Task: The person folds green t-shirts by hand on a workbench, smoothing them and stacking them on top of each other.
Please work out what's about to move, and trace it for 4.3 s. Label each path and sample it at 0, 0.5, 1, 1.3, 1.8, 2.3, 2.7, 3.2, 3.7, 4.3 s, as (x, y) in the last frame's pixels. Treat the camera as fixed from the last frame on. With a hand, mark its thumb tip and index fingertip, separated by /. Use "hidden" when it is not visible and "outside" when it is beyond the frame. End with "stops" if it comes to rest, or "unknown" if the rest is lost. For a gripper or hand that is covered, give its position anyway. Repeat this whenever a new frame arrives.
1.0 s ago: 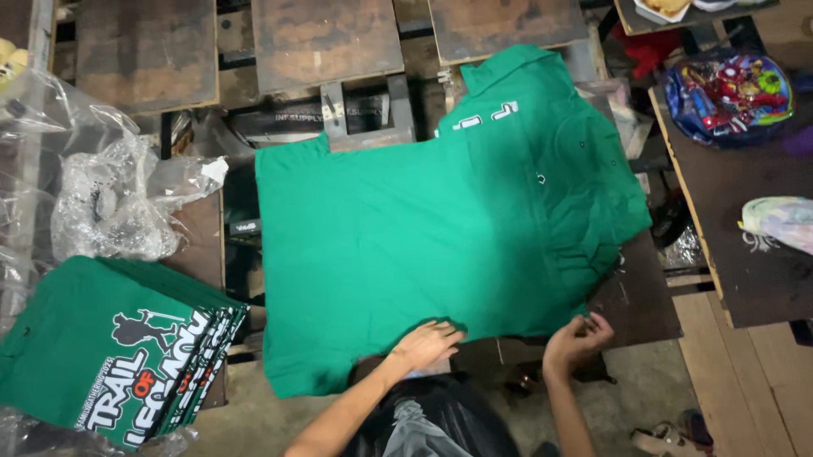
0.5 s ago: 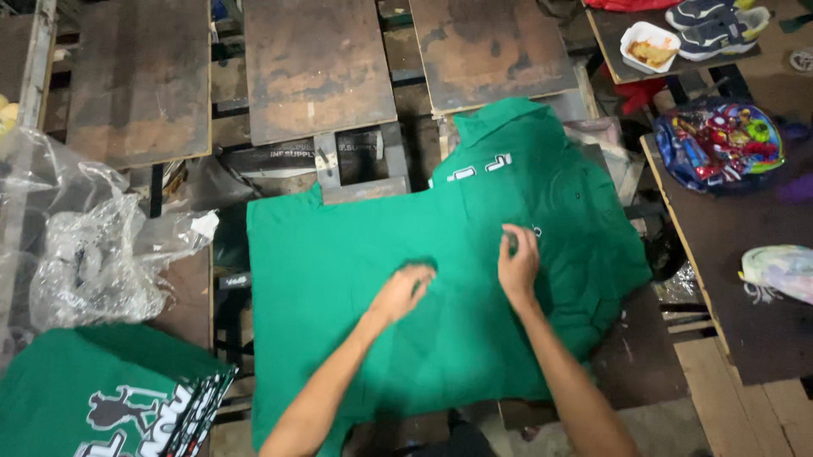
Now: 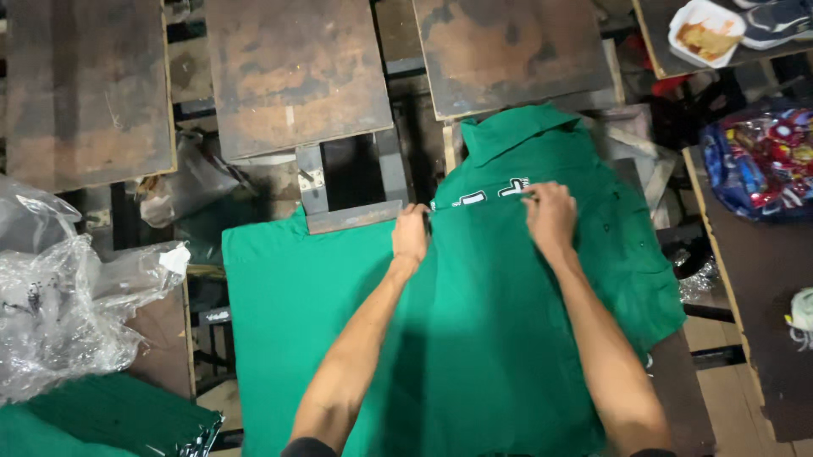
green t-shirt with plain back: (409, 336) (390, 363) (390, 363) (388, 364) (378, 377) (389, 367) (402, 337) (413, 322) (404, 334) (400, 330)
left hand: (421, 227)/(429, 212) (391, 329)/(391, 304) outside outside outside outside (250, 397)/(255, 384) (262, 346)/(267, 339) (242, 381)/(237, 359) (246, 418)/(241, 408)
right hand: (524, 201)/(525, 194) (498, 277)/(501, 262) outside outside outside outside (312, 388)/(308, 376) (316, 345)/(315, 335) (339, 397)/(332, 380) (323, 447)/(317, 440)

